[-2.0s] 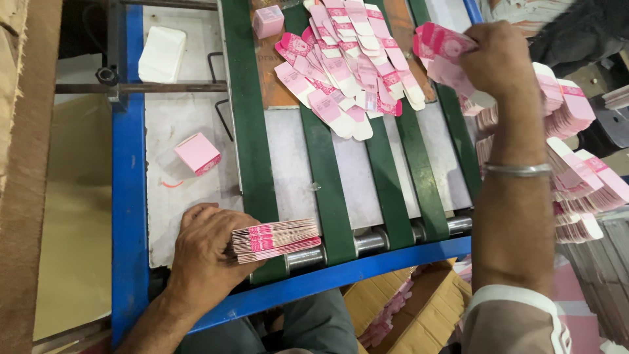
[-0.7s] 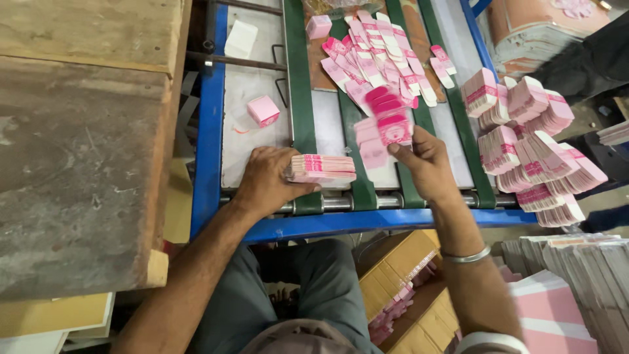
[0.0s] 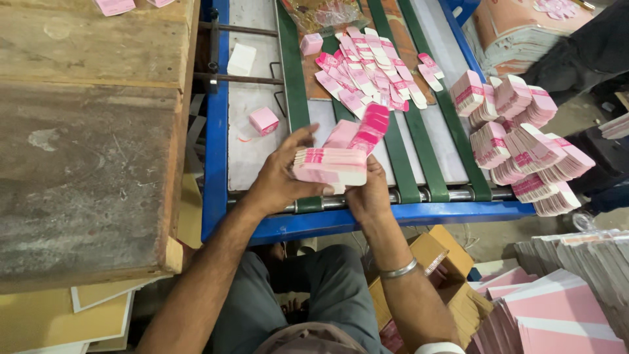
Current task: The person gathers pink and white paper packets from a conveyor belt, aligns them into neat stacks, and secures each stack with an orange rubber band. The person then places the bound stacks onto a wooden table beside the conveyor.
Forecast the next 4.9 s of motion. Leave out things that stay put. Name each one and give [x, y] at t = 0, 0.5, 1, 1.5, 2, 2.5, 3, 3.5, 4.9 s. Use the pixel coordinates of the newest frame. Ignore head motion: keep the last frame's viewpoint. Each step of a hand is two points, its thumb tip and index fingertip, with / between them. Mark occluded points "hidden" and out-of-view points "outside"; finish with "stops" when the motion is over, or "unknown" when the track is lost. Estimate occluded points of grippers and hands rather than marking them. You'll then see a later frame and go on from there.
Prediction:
thick stack of pink and white packets: [330, 166] [320, 158] [310, 164] [314, 180] [301, 163] [310, 164] [312, 169] [306, 166] [324, 176]
small bunch of pink and white packets: [360, 133] [347, 165] [362, 171] [304, 154] hidden hidden hidden hidden hidden
left hand: [328, 191]/[326, 155] [317, 181]/[324, 158] [313, 190]/[313, 154] [307, 197]/[294, 165] [309, 186]/[278, 141] [308, 194]/[288, 152] [310, 195]/[282, 146] [306, 189]/[285, 156] [310, 192]/[310, 160]
right hand: [349, 164]/[351, 148] [379, 179]/[360, 165] [381, 171]/[378, 165] [323, 156]/[315, 146] [318, 182]/[316, 154] [326, 176]/[353, 120] [314, 187]/[330, 132] [322, 184]/[312, 133] [381, 62]/[385, 59]

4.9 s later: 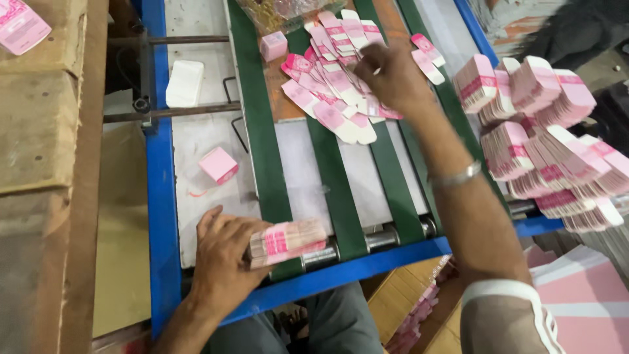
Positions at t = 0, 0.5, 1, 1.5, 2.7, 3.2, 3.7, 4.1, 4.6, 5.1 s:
thick stack of pink and white packets: [287, 242] [293, 251] [291, 250] [285, 245] [284, 234] [282, 233] [282, 234] [292, 242] [316, 264] [305, 261]
small bunch of pink and white packets: hidden [335, 22] [326, 30] [378, 24] [413, 111] [374, 129] [346, 169] [330, 201] [335, 216] [341, 204]
left hand: [272, 263]/[266, 226] [274, 272]/[272, 229] [275, 268]/[269, 229] [268, 261]/[262, 226] [280, 258]/[260, 228] [281, 258]/[259, 226] [281, 258]/[259, 228] [281, 266]/[269, 232] [303, 286]/[295, 251] [292, 289]/[285, 250]
right hand: [353, 73]/[359, 65] [333, 39]/[361, 26] [330, 31]/[345, 27] [397, 8]/[397, 6] [425, 126]/[421, 125] [387, 132]/[381, 125] [361, 180]/[369, 171] [348, 205]/[358, 195] [346, 220]/[345, 203] [348, 209]/[351, 206]

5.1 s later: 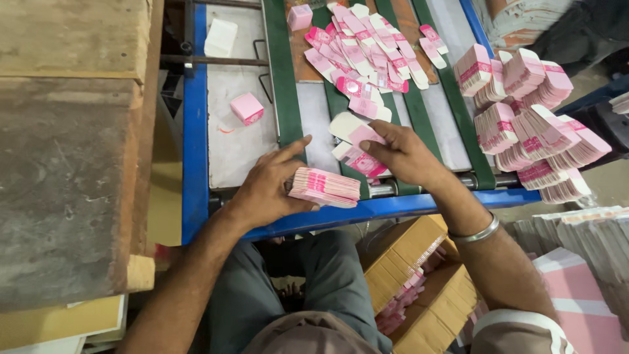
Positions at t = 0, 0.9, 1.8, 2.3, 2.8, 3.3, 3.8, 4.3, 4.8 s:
thick stack of pink and white packets: [325, 187] [305, 188] [304, 179] [302, 161] [310, 158] stops
small bunch of pink and white packets: [359, 145] [338, 134] hidden hidden hidden hidden hidden hidden hidden
flat pink and white packet: [363, 99] [363, 99] [363, 99] [363, 99] [363, 99] [363, 99] [363, 99] [367, 100] [379, 90]
left hand: [312, 210]/[309, 177] [302, 217]/[295, 181] [303, 202]/[297, 166] [306, 191]/[289, 156] [302, 189]/[287, 158] [305, 187]/[282, 155] [308, 184]/[292, 150] [308, 185]/[290, 152] [306, 185]/[286, 156]
right hand: [364, 147]/[367, 147] [367, 144]/[350, 120] [310, 204]/[308, 160] [316, 180]/[308, 146] [330, 166]/[340, 106] [316, 171]/[319, 148] [319, 168]/[322, 141] [378, 122]/[389, 88] [406, 97]/[406, 91]

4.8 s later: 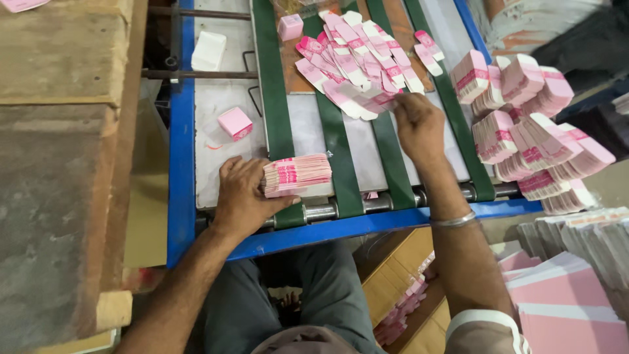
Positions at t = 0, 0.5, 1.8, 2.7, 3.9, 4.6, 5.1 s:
thick stack of pink and white packets: [297, 174] [306, 182] [310, 190] [311, 197] stops
flat pink and white packet: [370, 99] [309, 142] hidden hidden hidden hidden hidden
flat pink and white packet: hidden hidden hidden hidden [387, 48] [384, 54] [426, 45]
left hand: [295, 202]/[274, 172] [298, 207]/[281, 174] [301, 206]/[293, 178] stops
right hand: [397, 107]/[397, 100] [339, 141]/[335, 134] [381, 107]/[382, 102] [355, 50]/[370, 50] [398, 52]/[400, 50] [387, 56]/[398, 56] [449, 26]/[445, 32]

